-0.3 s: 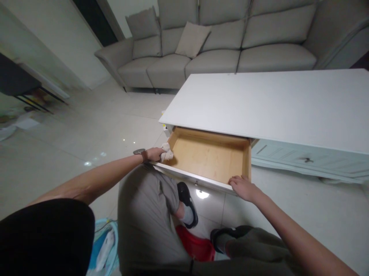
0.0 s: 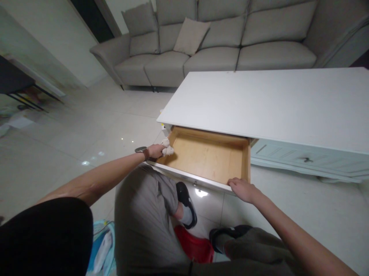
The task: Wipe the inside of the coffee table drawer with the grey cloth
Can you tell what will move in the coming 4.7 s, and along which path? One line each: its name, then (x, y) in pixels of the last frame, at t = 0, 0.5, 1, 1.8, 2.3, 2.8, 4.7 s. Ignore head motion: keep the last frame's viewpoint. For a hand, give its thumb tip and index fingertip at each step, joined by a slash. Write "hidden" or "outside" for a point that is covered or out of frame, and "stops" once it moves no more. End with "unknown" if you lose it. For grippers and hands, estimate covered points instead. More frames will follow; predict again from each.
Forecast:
grey and beige cloth: (167, 148) (176, 135) (176, 132) (168, 142) (170, 133) (200, 140) hidden
left hand: (162, 156)/(166, 152) (173, 140)/(173, 136) (173, 137)/(174, 135) (165, 150)/(167, 147) (164, 140)/(168, 130) (195, 145)/(197, 138) unknown

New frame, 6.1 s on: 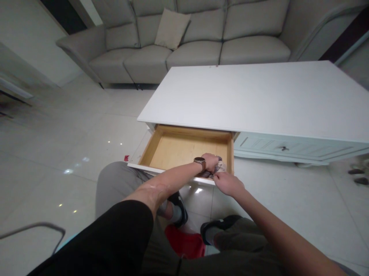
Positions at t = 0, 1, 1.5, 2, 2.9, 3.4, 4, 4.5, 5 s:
grey and beige cloth: (219, 166) (215, 147) (179, 141) (170, 146) (202, 150) (215, 156) (199, 160) (166, 153) (168, 147)
left hand: (213, 172)/(215, 165) (214, 154)/(224, 147) (176, 151)/(184, 140) (169, 159)/(174, 145) (203, 165)/(207, 152) (218, 167)/(227, 160) (196, 175)/(205, 165) (171, 166)/(172, 154) (175, 160)/(174, 147)

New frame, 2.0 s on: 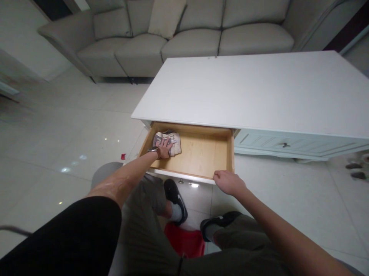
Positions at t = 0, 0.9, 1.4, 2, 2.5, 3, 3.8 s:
grey and beige cloth: (168, 143) (201, 148) (215, 154) (198, 158) (164, 151) (166, 145) (169, 138)
left hand: (167, 157)/(173, 143) (202, 162)/(207, 149) (218, 165)/(227, 158) (196, 173)/(205, 163) (170, 164)/(170, 152) (173, 158)/(172, 145) (177, 148)/(176, 137)

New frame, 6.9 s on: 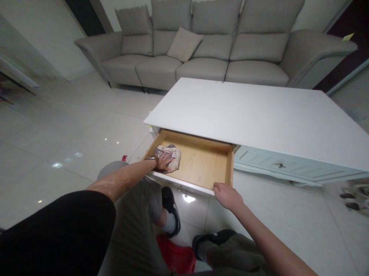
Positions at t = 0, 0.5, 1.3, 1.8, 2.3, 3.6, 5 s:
grey and beige cloth: (168, 158) (169, 152) (173, 145) (196, 153) (215, 158) hidden (173, 146)
left hand: (171, 171)/(174, 158) (172, 166)/(175, 154) (178, 157)/(179, 147) (202, 165)/(202, 154) (224, 172)/(225, 159) unknown

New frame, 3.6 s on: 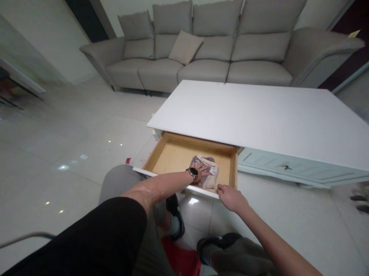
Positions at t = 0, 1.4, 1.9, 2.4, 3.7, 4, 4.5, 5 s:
grey and beige cloth: hidden (176, 149) (189, 152) (218, 159) (213, 174) (194, 169) (172, 160) (174, 153)

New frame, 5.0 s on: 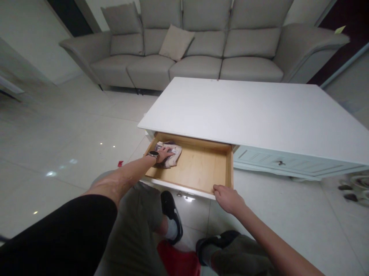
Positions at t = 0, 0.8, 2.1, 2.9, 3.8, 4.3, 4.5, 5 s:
grey and beige cloth: (168, 154) (172, 151) (215, 160) (214, 170) (214, 172) (214, 172) (213, 171) (179, 157)
left hand: (162, 160)/(174, 155) (169, 154)/(179, 151) (219, 160)/(224, 161) (216, 174)/(222, 175) (217, 179)/(221, 179) (216, 185)/(222, 179) (213, 188)/(220, 175) (175, 165)/(187, 157)

